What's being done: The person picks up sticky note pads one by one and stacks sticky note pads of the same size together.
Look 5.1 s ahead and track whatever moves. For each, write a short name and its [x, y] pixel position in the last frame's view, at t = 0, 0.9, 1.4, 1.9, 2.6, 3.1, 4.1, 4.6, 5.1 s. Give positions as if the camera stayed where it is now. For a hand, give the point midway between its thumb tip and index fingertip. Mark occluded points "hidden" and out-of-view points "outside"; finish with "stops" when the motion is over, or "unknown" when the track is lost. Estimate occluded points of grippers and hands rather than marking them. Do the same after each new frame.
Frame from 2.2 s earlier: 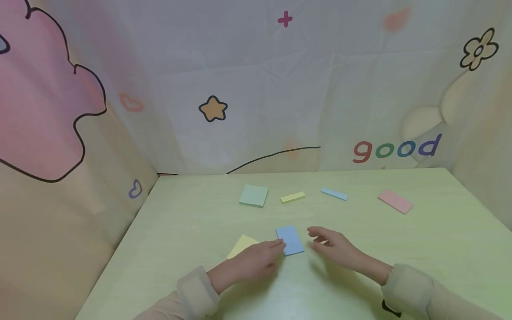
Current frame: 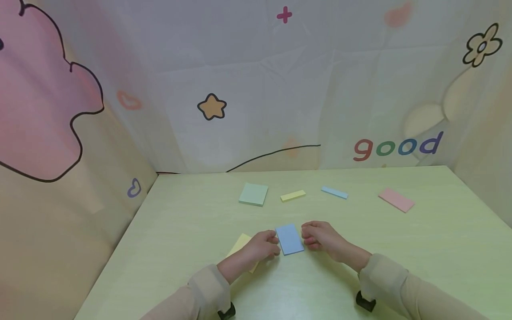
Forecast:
right hand: [301, 224] [299, 228] [301, 233] [302, 235] [301, 228] [300, 227] [305, 228] [304, 227] [299, 229]

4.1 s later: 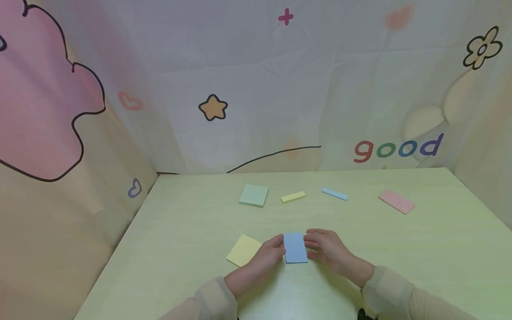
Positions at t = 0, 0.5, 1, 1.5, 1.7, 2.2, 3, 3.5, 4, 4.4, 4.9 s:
right hand: [305, 229] [305, 228] [299, 230] [286, 238] [282, 240] [275, 238] [268, 243] [266, 241] [266, 238] [265, 239] [270, 241]

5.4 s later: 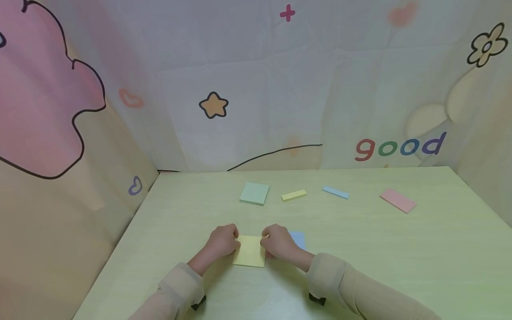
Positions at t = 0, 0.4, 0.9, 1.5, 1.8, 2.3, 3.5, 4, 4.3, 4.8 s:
left hand: [240, 237] [240, 237] [239, 239] [241, 237] [241, 235] [242, 234] [240, 236] [253, 239] [261, 242] [278, 249]
right hand: [267, 237] [266, 236] [270, 245] [269, 241] [269, 239] [269, 237] [275, 237] [284, 235] [291, 235] [300, 234]

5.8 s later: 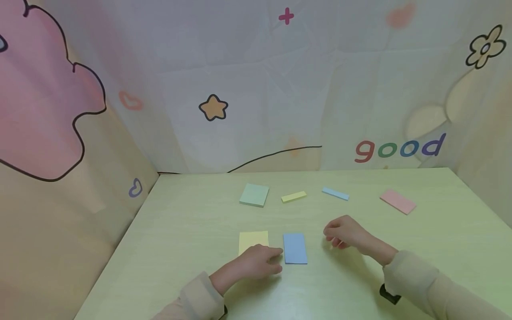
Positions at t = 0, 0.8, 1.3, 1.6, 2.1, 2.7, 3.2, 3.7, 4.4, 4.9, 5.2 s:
left hand: [278, 259] [278, 259] [283, 247] [284, 245] [283, 249] stops
right hand: [321, 229] [338, 214] [349, 207] [356, 200] [366, 193] [372, 192] [379, 188] [382, 189] [380, 189] [380, 193] [383, 195]

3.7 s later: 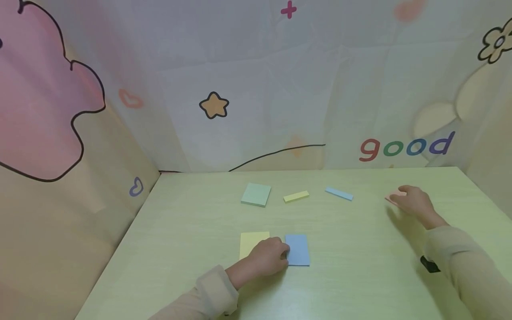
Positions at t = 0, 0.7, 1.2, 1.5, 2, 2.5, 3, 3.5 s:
right hand: [387, 189] [385, 189] [386, 193] [388, 195] [391, 196] [391, 196] [391, 201] [384, 194]

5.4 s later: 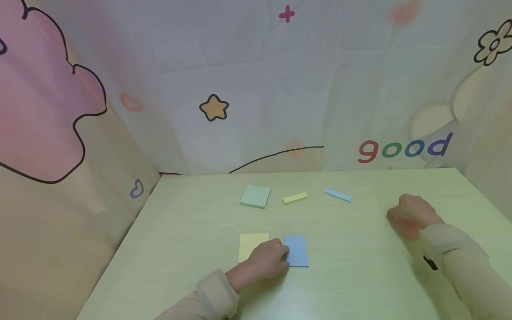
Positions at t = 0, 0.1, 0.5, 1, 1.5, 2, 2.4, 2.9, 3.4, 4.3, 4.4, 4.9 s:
pink rectangular sticky note pad: hidden [407, 225] [406, 225] [404, 227] [401, 227] [401, 227] [401, 227] [399, 227] stops

